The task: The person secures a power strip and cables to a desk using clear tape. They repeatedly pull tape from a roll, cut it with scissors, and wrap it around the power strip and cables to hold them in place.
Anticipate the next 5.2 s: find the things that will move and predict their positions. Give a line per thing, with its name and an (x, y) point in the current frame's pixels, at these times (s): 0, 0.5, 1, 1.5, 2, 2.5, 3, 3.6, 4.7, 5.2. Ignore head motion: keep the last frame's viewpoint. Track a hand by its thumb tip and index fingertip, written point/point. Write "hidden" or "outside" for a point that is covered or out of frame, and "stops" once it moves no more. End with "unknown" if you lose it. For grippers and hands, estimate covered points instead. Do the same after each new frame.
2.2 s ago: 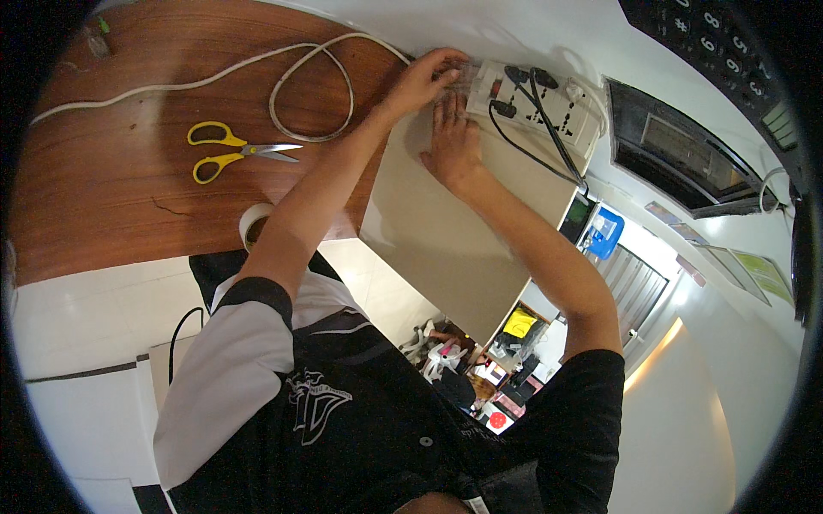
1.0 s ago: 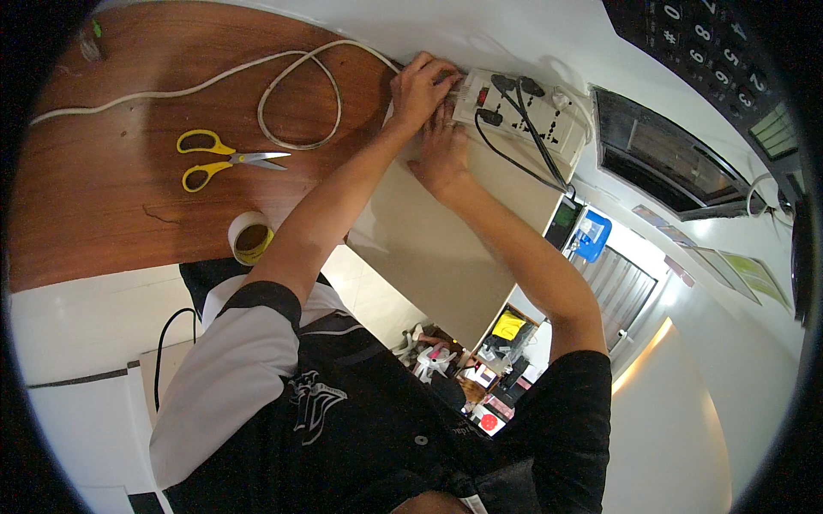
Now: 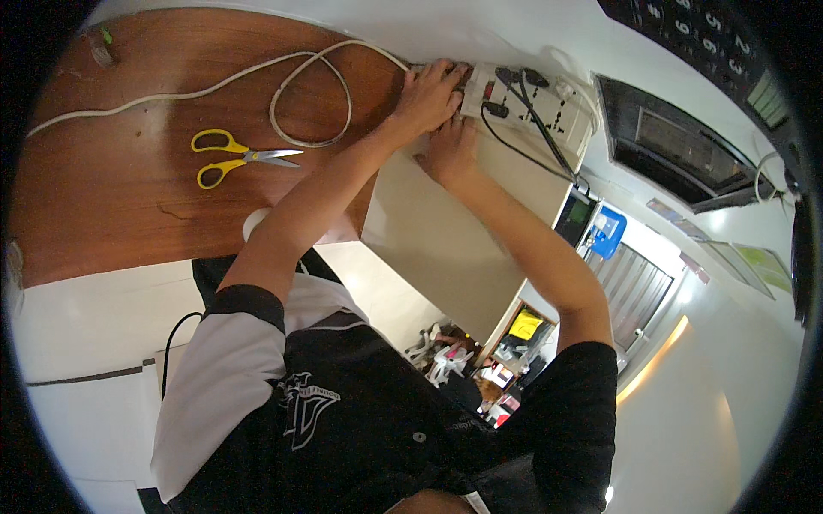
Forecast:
roll of clear tape: (256, 224) (256, 224) (256, 224) (256, 224) (256, 224) (256, 224) (262, 231) (258, 230) (316, 213) (362, 178)
white power cable: (585, 96) (585, 96) (585, 96) (585, 96) (585, 96) (585, 96) (585, 96) (585, 96) (547, 88) (580, 91)
left hand: (454, 94)/(464, 66) (448, 90)/(458, 68) (445, 98)/(457, 85) (433, 87)/(439, 78) (430, 134)/(447, 111) (321, 109)/(332, 97) (262, 208)/(294, 206) (252, 202)/(264, 198) (298, 189)/(308, 176) (345, 159)/(356, 145)
right hand: (418, 161)/(440, 119) (417, 156)/(441, 119) (381, 187)/(426, 147) (369, 310)/(395, 266) (363, 316)/(391, 274) (308, 264)/(315, 249) (261, 237)/(293, 213) (237, 240)/(301, 195) (542, 99)/(555, 88) (585, 96)/(588, 98)

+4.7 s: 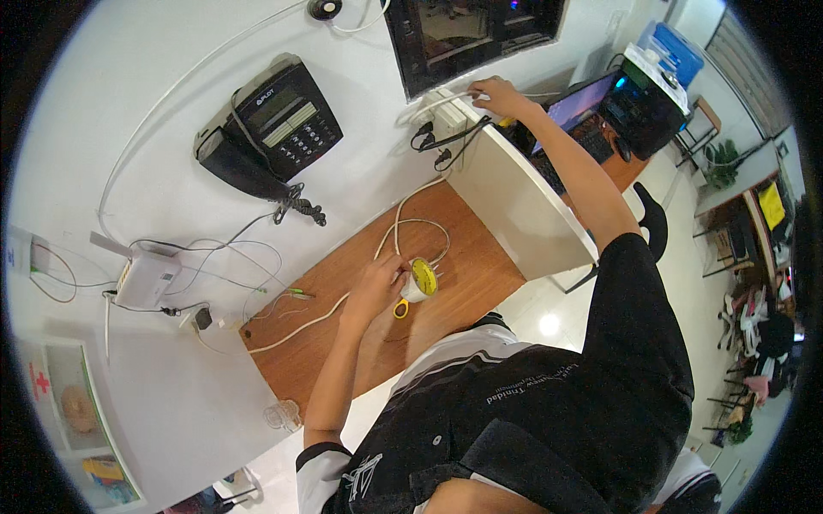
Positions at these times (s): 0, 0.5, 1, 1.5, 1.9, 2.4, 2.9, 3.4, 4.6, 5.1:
yellow-handled scissors: (403, 306) (403, 306) (403, 306) (403, 306) (403, 306) (403, 306) (403, 306) (403, 306) (403, 306) (411, 287)
roll of clear tape: (419, 279) (428, 244) (466, 199) (502, 104) (513, 89) (527, 87) (478, 164) (385, 306) (356, 349) (424, 295)
white power cable: (471, 94) (461, 78) (467, 91) stops
left hand: (405, 276)/(405, 268) (407, 250)/(406, 242) (435, 207)/(429, 203) (465, 100)/(453, 103) (443, 102)/(437, 106) (408, 108)/(397, 113) (443, 33)/(410, 27) (274, 108)/(248, 106) (228, 193)/(228, 182) (404, 311)/(401, 293)
right hand: (474, 104)/(470, 89) (460, 79)/(465, 73) (466, 104)/(468, 94) (496, 128)/(497, 74) (501, 107)/(490, 77) (519, 115)/(497, 77) (485, 196)/(454, 148) (381, 267)/(347, 183) (414, 283)/(359, 204) (475, 255)/(450, 183)

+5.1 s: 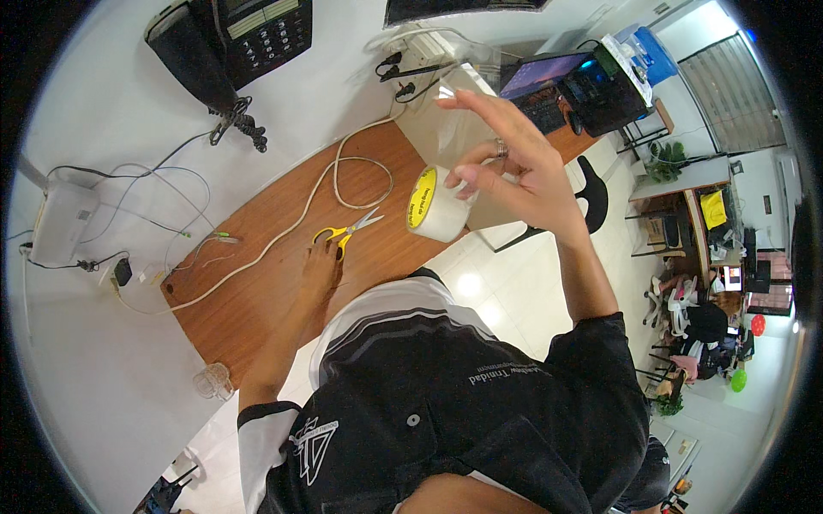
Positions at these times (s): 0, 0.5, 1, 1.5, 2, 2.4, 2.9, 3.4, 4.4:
yellow-handled scissors: (347, 231) (349, 228) (325, 237) (338, 144) (363, 132) (352, 156) (354, 233) stops
roll of clear tape: (438, 203) (474, 189) (497, 195) (459, 205) (463, 227) (462, 221) (436, 210) (428, 213) (367, 246)
cut strip of clear tape: hidden hidden hidden hidden hidden hidden (469, 154) (463, 168) (449, 204)
left hand: (339, 258)/(336, 238) (335, 247)/(335, 228) (326, 274)/(326, 244) (317, 200)/(329, 134) (332, 193)/(344, 126) (332, 229)/(336, 143) (343, 252)/(342, 229) (428, 229)/(421, 225) (393, 221)/(392, 215)
right hand: (461, 180)/(452, 94) (495, 146)/(504, 51) (517, 153)/(542, 42) (479, 163)/(487, 14) (468, 176)/(472, 18) (470, 151)/(497, 22) (450, 193)/(480, 116) (437, 200)/(476, 133) (505, 193)/(469, 137)

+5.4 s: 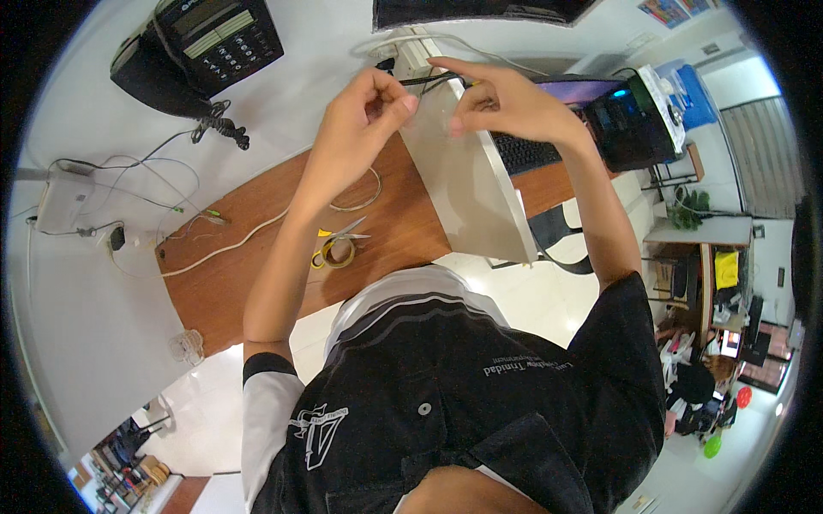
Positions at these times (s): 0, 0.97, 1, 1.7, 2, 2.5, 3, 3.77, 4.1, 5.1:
cut strip of clear tape: (435, 103) (411, 42) (411, 41) (410, 42) (409, 40) (410, 39) (414, 40) (416, 39) (416, 40) (412, 45)
left hand: (413, 102)/(402, 101) (392, 41)/(383, 45) (392, 40)/(383, 43) (388, 45)/(368, 40) (387, 41)/(367, 34) (386, 37)/(369, 31) (388, 39)/(372, 32) (395, 72)/(398, 44) (403, 85)/(407, 53) (395, 73)/(397, 45)
right hand: (459, 124)/(432, 69) (435, 35)/(429, 40) (435, 34)/(428, 36) (433, 34)/(430, 44) (432, 31)/(430, 40) (432, 28)/(427, 37) (432, 29)/(431, 39) (434, 28)/(439, 41) (434, 31)/(439, 44) (426, 42)/(426, 56)

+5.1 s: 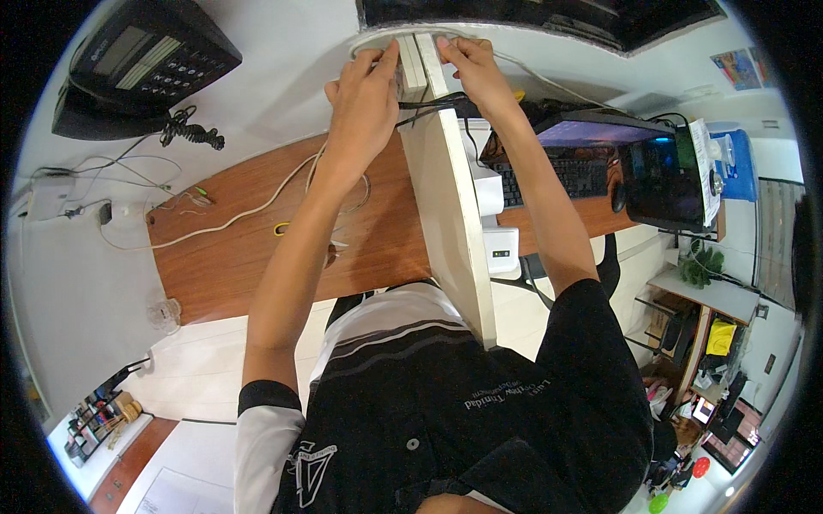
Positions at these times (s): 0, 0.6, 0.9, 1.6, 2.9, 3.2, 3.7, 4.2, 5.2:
left hand: (387, 83)/(396, 46) (389, 81)/(392, 52) (385, 83)/(391, 56) (409, 88)/(393, 61) (414, 66)/(392, 51) (419, 63)/(398, 52) (411, 78)/(398, 57) (411, 68)/(398, 50) (289, 241)/(292, 232)
right hand: (437, 44)/(438, 59) (433, 40)/(413, 45) (430, 45)/(402, 59) (444, 54)/(431, 43) (412, 49)/(409, 54) (415, 43)/(427, 56) (423, 44)/(421, 44) (424, 39)/(435, 50) (430, 50)/(474, 19)

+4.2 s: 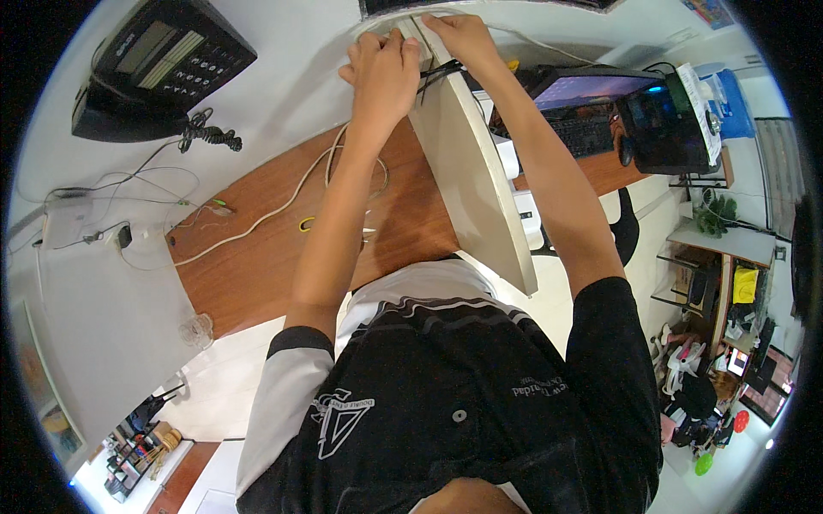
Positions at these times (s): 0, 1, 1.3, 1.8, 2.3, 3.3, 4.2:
roll of clear tape: (358, 241) (358, 241) (355, 234) (365, 235) (340, 249) (318, 286) (316, 340)
left hand: (416, 46)/(400, 34) (316, 234)/(318, 225) (362, 244)/(363, 231) (375, 245)/(374, 238) (319, 237)/(323, 232) (222, 268)/(230, 260) (220, 275)/(228, 262)
right hand: (421, 22)/(432, 31) (430, 29)/outside (383, 228)/(386, 221) (374, 272)/(397, 248) (324, 290)/(344, 216) (297, 321)/(296, 270) (289, 337)/(293, 264)

